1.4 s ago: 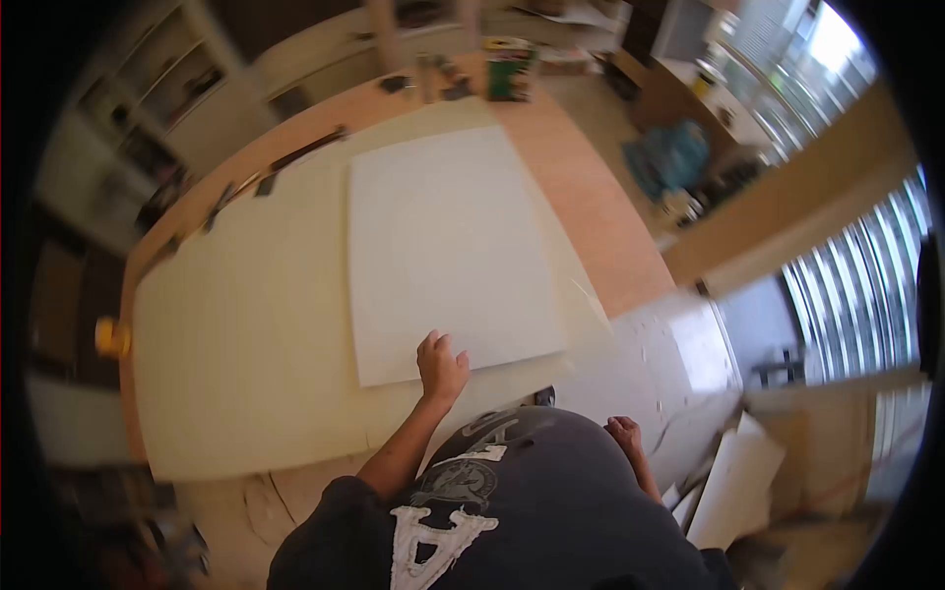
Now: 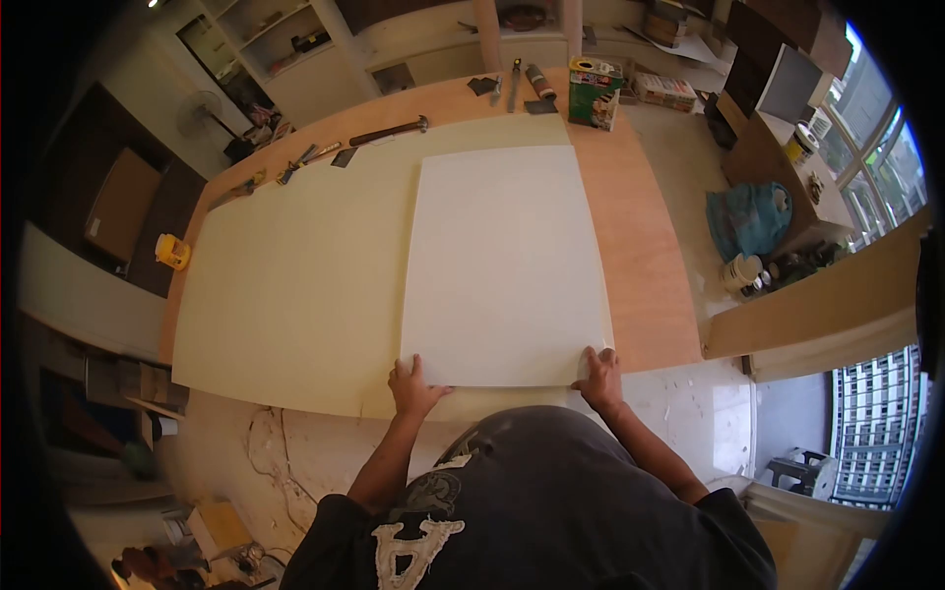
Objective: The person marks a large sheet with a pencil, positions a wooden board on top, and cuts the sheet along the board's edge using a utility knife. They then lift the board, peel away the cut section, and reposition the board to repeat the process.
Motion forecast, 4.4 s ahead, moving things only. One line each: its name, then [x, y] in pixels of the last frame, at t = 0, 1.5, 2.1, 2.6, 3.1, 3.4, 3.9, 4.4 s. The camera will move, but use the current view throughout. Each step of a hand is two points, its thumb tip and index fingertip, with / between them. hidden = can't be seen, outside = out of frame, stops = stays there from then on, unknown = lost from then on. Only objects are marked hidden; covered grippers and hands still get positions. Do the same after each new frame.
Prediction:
white rectangular panel: [505, 260] [502, 227] stops
left hand: [447, 388]/[414, 356] [449, 343]/[415, 319] [448, 342]/[415, 318] [447, 313]/[416, 292] unknown
right hand: [576, 386]/[590, 349] [582, 333]/[593, 300] [585, 331]/[603, 310] [581, 331]/[601, 301] stops

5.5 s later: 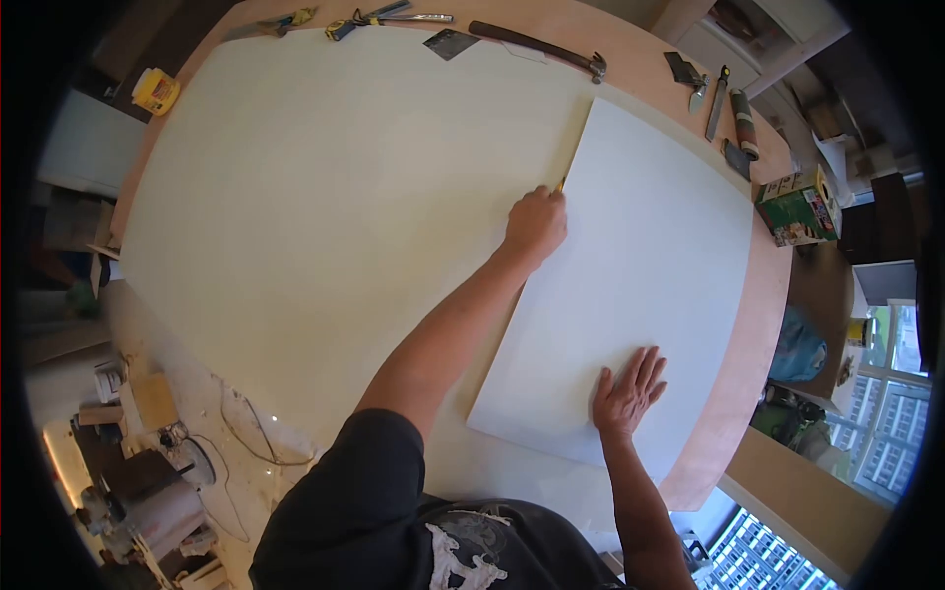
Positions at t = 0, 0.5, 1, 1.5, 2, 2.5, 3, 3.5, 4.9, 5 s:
white rectangular panel: [628, 280] [628, 280] [628, 280] [628, 280] [633, 284] [495, 297] [306, 238] stops
large cream laminate sheet: [391, 221] [391, 221] [391, 221] [391, 221] [391, 221] [391, 221] [391, 221] [441, 263] [447, 284] [446, 280]
yellow pencil: [563, 186] [532, 266] [493, 361] [453, 452] [504, 427] [373, 437] [254, 402] hidden hidden hidden
left hand: [555, 212]/[554, 207] [584, 114]/[582, 113] [523, 287]/[515, 289] [437, 461]/[438, 456] [488, 434]/[488, 434] [356, 442]/[355, 441] [255, 412]/[257, 406] [274, 402]/[289, 390] [274, 349]/[284, 359] [270, 346]/[281, 356]
right hand: [609, 371]/[646, 351] [610, 369]/[647, 347] [607, 370]/[645, 352] [623, 380]/[662, 365] [669, 418]/[666, 415] [555, 430]/[591, 417] [483, 426]/[517, 393] [627, 502]/[630, 514] [627, 486]/[623, 484] [616, 488]/[627, 482]

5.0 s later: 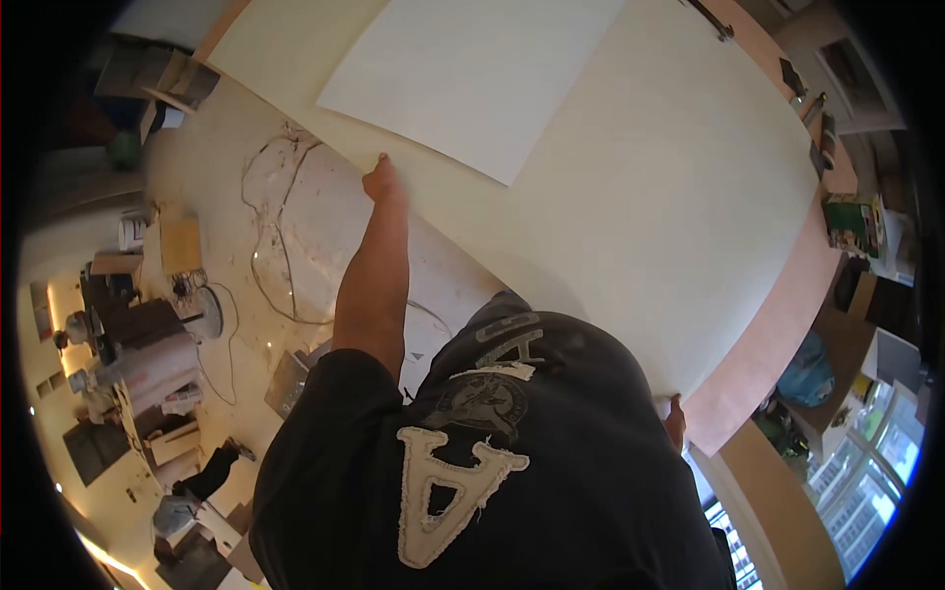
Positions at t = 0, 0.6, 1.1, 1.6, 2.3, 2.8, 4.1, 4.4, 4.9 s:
large cream laminate sheet: [569, 147] [560, 157] [498, 472] stops
left hand: [383, 149]/[384, 167] [387, 152]/[373, 181] [399, 240]/[404, 250] [396, 393]/[394, 393] [284, 312]/[288, 312] [283, 312]/[289, 320] [108, 355]/[107, 358] [40, 355]/[43, 354] [67, 404]/[66, 406]
right hand: [660, 395]/[666, 397] [651, 403]/[674, 398] [616, 368]/[637, 354] [479, 314]/[492, 291] [297, 219]/[306, 202] [222, 182]/[227, 173] [200, 176]/[201, 171] [199, 216]/[198, 216] [183, 264]/[184, 257]

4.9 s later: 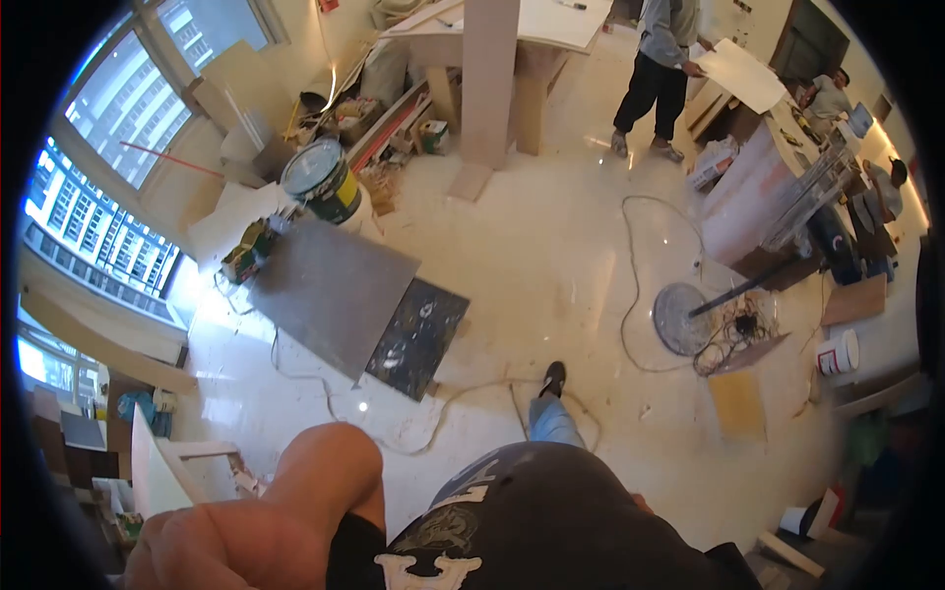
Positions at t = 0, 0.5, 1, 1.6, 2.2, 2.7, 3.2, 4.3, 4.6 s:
long plywood board: [489, 77] [489, 77] [489, 77] [489, 77] [489, 77] [489, 77] [503, 62] [562, 94] [558, 96]
right hand: [612, 492]/[619, 496] [653, 314]/[656, 324] [642, 342]/[647, 353] [599, 213]/[603, 221] [565, 72]/[565, 76] [521, 3]/[528, 9] [507, 9]/[510, 14] [557, 37]/[564, 44] [543, 40]/[550, 48]

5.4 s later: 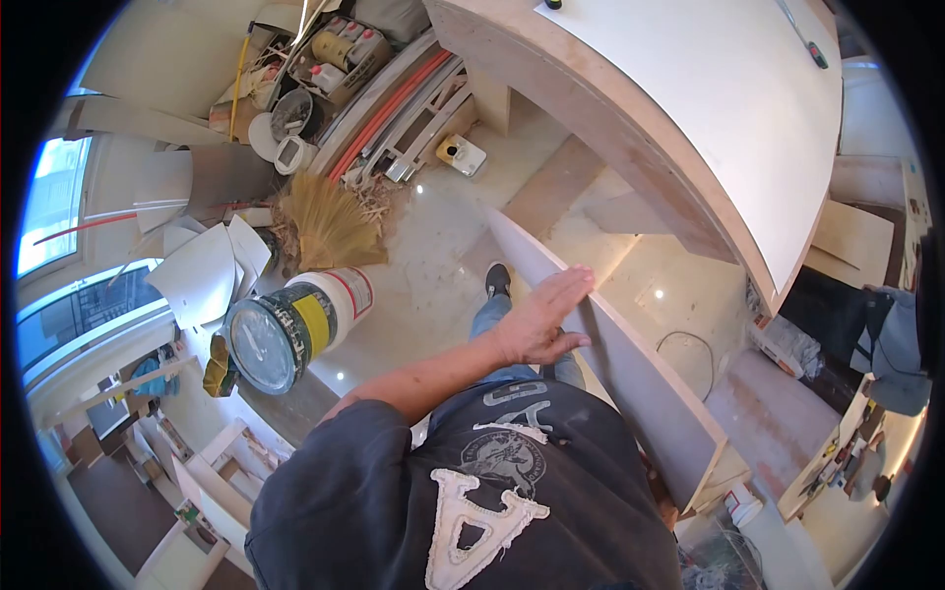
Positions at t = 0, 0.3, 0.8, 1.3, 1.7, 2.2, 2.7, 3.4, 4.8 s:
long plywood board: [620, 361] [620, 350] [625, 281] [469, 337] [440, 491] [387, 550] [355, 587] [330, 577] [248, 538]
left hand: [587, 342]/[590, 279] [554, 321]/[538, 261] [542, 347]/[529, 326] [456, 579]/[457, 554] outside outside outside outside [260, 560]/[262, 556]
right hand: [654, 466]/[659, 444] [663, 458]/[669, 433] [719, 368]/[722, 339] [548, 404]/[521, 354] [436, 581]/[421, 562] [426, 568]/[424, 563] outside/[386, 589] outside [228, 540]/[228, 534]

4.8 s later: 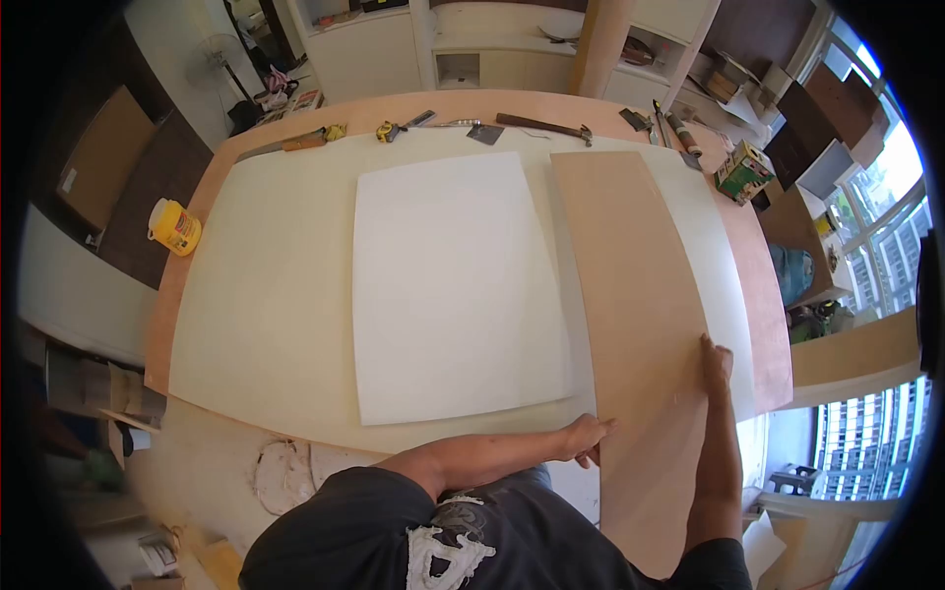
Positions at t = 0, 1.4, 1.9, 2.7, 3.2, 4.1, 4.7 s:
long plywood board: [642, 332] [640, 240] [635, 218] [652, 269] [657, 303] [656, 300] [658, 309]
silver utility knife: [458, 122] [458, 122] [460, 124] [561, 212] [621, 283] stops
left hand: [617, 421]/[613, 445] [487, 151]/[483, 154] [443, 120]/[445, 124] [569, 209]/[568, 208] [624, 302]/[618, 303] stops
right hand: [705, 336]/[706, 362] [630, 266]/[647, 251] [628, 264]/[645, 251] [630, 267]/[649, 254] [699, 360]/[717, 357] stops

